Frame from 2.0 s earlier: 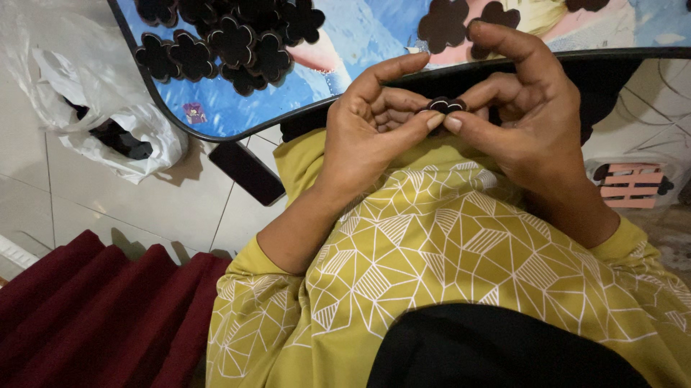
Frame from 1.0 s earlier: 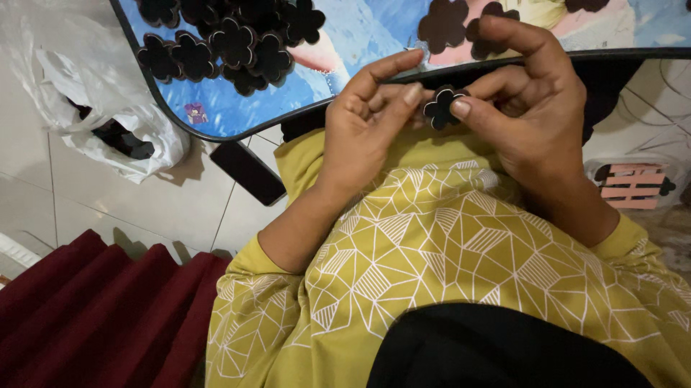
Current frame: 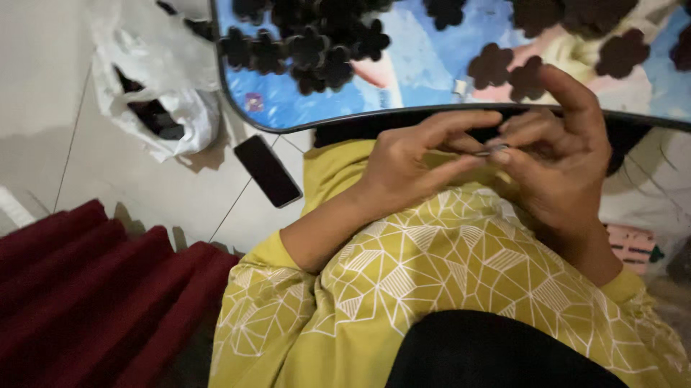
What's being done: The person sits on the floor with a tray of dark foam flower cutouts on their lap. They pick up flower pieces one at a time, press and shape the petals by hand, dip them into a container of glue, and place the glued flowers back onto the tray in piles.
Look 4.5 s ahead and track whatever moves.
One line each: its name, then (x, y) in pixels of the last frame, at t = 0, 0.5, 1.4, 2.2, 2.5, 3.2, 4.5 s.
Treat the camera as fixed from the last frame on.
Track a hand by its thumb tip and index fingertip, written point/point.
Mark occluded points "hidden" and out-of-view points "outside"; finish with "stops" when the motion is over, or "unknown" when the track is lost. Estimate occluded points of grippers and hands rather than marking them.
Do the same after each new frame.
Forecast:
layered black and brown foam flower: (491, 151) (348, 63) hidden hidden hidden hidden hidden
small black flower cutout with white back: (446, 11) (446, 11) (446, 11) outside (437, 8) (506, 101) (528, 120)
left hand: (478, 161)/(489, 115) (359, 82)/(336, 38) outside outside outside (502, 88)/(501, 22) (502, 83)/(507, 47)
right hand: (495, 153)/(543, 81) (523, 156)/(594, 51) outside outside outside (535, 126)/(526, 95) (562, 119)/(604, 103)

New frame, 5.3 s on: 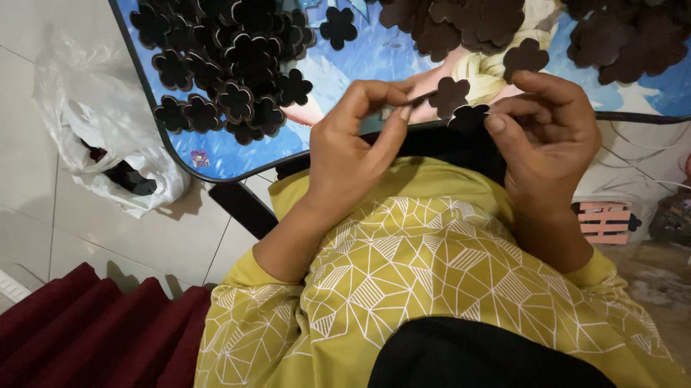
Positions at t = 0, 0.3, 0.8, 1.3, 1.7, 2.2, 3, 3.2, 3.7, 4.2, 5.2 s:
small black flower cutout with white back: (470, 120) (457, 136) (433, 144) (430, 145) (420, 150) (417, 149) (423, 148) (421, 149) (421, 145) (427, 143) (423, 137)
small brown flower cutout: (419, 99) (418, 135) (424, 139) (424, 143) (423, 147) (421, 148) (426, 147) (425, 148) (425, 144) (430, 144) (426, 136)
left hand: (401, 113)/(396, 103) (404, 124)/(417, 104) (400, 120)/(416, 79) (402, 129)/(406, 78) (403, 130)/(407, 79) (398, 128)/(404, 78) (414, 142)/(397, 75) (416, 146)/(393, 74) (414, 144)/(389, 70) (421, 148)/(387, 68) (416, 143)/(370, 62)
right hand: (493, 117)/(523, 85) (481, 129)/(503, 94) (456, 138)/(472, 101) (452, 138)/(468, 94) (442, 143)/(457, 99) (436, 142)/(453, 102) (435, 142)/(451, 94) (436, 142)/(452, 95) (446, 142)/(461, 96) (449, 143)/(465, 97) (442, 153)/(465, 84)

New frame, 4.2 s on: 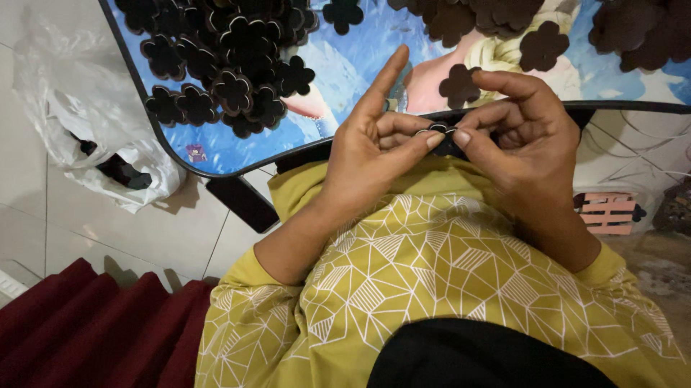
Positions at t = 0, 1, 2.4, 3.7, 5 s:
small black flower cutout with white back: (439, 136) (436, 129) (449, 133) (455, 128) (503, 16)
small brown flower cutout: (439, 136) (436, 129) (449, 133) (455, 128) (503, 16)
left hand: (433, 141)/(397, 54) (428, 135)/(379, 47) (435, 143)/(416, 71) (446, 148)/(449, 70) (483, 24)/outside
right hand: (463, 135)/(482, 86) (456, 147)/(482, 72) (461, 136)/(496, 71) (471, 124)/(515, 41) (521, 27)/outside

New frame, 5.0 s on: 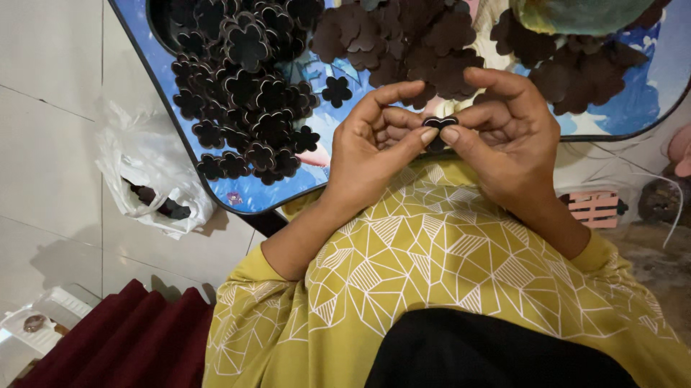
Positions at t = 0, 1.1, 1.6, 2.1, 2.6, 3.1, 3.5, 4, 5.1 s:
small black flower cutout with white back: (441, 127) (411, 119) (280, 148) hidden hidden hidden hidden hidden hidden
small brown flower cutout: (441, 127) (411, 119) (280, 148) hidden hidden hidden hidden hidden hidden
small black flower cutout with white back: (337, 91) (337, 91) (337, 91) (337, 91) (337, 91) (337, 91) (335, 84) (397, 110) (418, 124)
left hand: (427, 135)/(417, 86) (402, 120)/(395, 76) (281, 155)/(257, 120) (326, 137)/(325, 103) (342, 95)/(333, 73) (346, 84)/(335, 66) (346, 84)/(337, 70) (374, 94)/(379, 94) (392, 104)/(398, 107)
right hand: (452, 132)/(475, 81) (420, 140)/(437, 60) (378, 170)/(404, 71) (490, 84)/(510, 42) (499, 40)/outside (493, 20)/outside (496, 54)/(557, 10) (464, 123)/(447, 103) (474, 112)/(455, 103)

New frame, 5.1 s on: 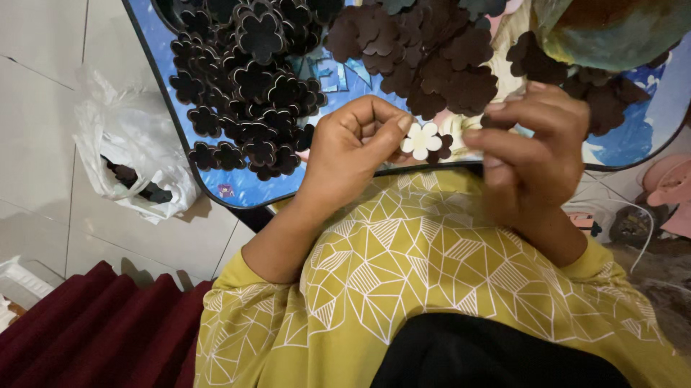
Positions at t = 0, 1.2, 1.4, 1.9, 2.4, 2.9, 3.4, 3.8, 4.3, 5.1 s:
small black flower cutout with white back: (421, 140) (503, 124) (508, 120) (510, 125) (523, 118) (523, 121) (474, 134) (459, 140) (436, 136) (434, 135)
brown flower cutout: hidden hidden hidden (435, 105) (437, 106) (437, 107) (424, 136) (424, 128) (432, 134) (432, 135)
left hand: (402, 123)/(408, 126) (396, 89)/(392, 57) (408, 105)/(402, 86) (442, 117)/(441, 92) (435, 121)/(435, 96) (430, 125)/(431, 103) (416, 140)/(415, 110) (407, 128)/(412, 98) (410, 131)/(418, 96) (421, 144)/(419, 99)
right hand: (487, 144)/(471, 134) (527, 134)/(568, 104) (532, 130)/(574, 100) (533, 130)/(574, 108) (546, 127)/(589, 103) (548, 130)/(589, 106) (498, 139)/(530, 111) (479, 140)/(502, 107) (458, 135)/(475, 101) (451, 131)/(470, 98)

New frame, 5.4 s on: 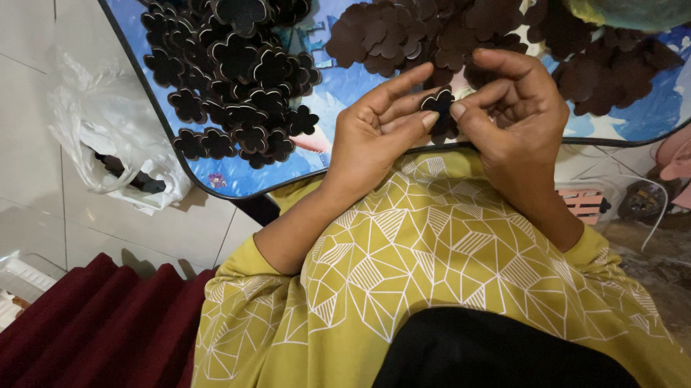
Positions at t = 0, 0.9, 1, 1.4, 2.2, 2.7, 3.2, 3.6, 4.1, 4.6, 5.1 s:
left hand: (428, 121)/(425, 67) (421, 115)/(419, 70) (422, 116)/(418, 70) (421, 114)/(421, 69) (423, 114)/(424, 69) (422, 114)/(421, 69) (424, 118)/(424, 70) (415, 106)/(416, 67) (426, 124)/(420, 74) (424, 117)/(420, 75) (406, 97)/(416, 71)

